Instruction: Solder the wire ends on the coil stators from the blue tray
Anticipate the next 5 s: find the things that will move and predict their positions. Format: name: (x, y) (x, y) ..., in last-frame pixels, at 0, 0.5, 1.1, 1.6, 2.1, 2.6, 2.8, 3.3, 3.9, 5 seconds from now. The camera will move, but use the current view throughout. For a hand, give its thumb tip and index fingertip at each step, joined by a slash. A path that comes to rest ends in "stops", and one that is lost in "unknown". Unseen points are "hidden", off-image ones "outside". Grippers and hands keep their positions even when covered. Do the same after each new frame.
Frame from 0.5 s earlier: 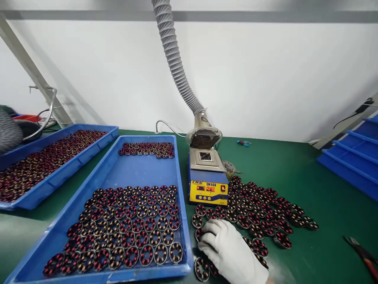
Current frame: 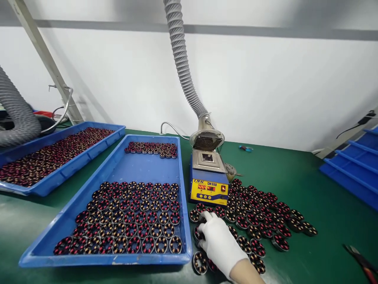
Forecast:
black coil stator with red windings: (202, 226) (257, 174) (228, 179) (235, 185) (244, 194) (243, 189) (237, 185) stops
right hand: (204, 237)/(200, 236) (267, 180)/(245, 158) (240, 173)/(224, 164) (250, 182)/(240, 169) (274, 177)/(259, 174) (257, 177)/(266, 183) (256, 178)/(259, 172) (233, 180)/(224, 171) (242, 178)/(228, 173) (248, 178)/(227, 174)

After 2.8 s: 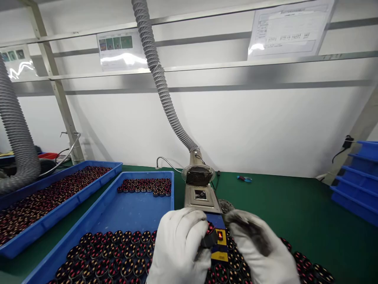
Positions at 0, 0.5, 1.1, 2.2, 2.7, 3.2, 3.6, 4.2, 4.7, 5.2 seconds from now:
black coil stator with red windings: (209, 236) (209, 233) (207, 235) (207, 235) (201, 238) (205, 238) (202, 234) (199, 241) (200, 242) (200, 239)
left hand: (199, 235)/(209, 223) (204, 237)/(216, 230) (191, 228)/(202, 228) (188, 229)/(194, 215) (187, 225)/(195, 224) (198, 236)/(210, 229) (186, 238)/(196, 215) (193, 224)/(195, 232) (200, 231)/(203, 237) (188, 237)/(198, 236)
right hand: (230, 224)/(234, 217) (209, 229)/(203, 216) (213, 227)/(202, 220) (218, 227)/(201, 222) (208, 229)/(195, 228) (207, 226)/(206, 223) (210, 232)/(199, 218) (206, 237)/(198, 221) (204, 228)/(201, 222) (207, 230)/(198, 219)

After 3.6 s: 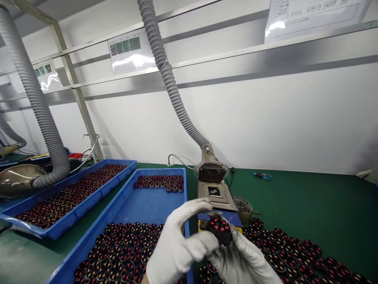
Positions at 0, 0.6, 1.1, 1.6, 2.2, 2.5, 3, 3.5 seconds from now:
black coil stator with red windings: (219, 230) (216, 237) (217, 238) (216, 235) (218, 234) (220, 237) (222, 234) (216, 243)
left hand: (202, 234)/(212, 212) (209, 220)/(212, 228) (217, 227)/(220, 233) (204, 233)/(215, 232) (200, 233)/(212, 232) (209, 236)/(222, 230) (213, 229)/(220, 231) (207, 218)/(210, 222)
right hand: (227, 229)/(214, 215) (223, 233)/(214, 218) (221, 225)/(217, 219) (223, 227)/(213, 216) (223, 226)/(218, 216) (224, 231)/(219, 215) (221, 241)/(219, 219) (223, 248)/(228, 240)

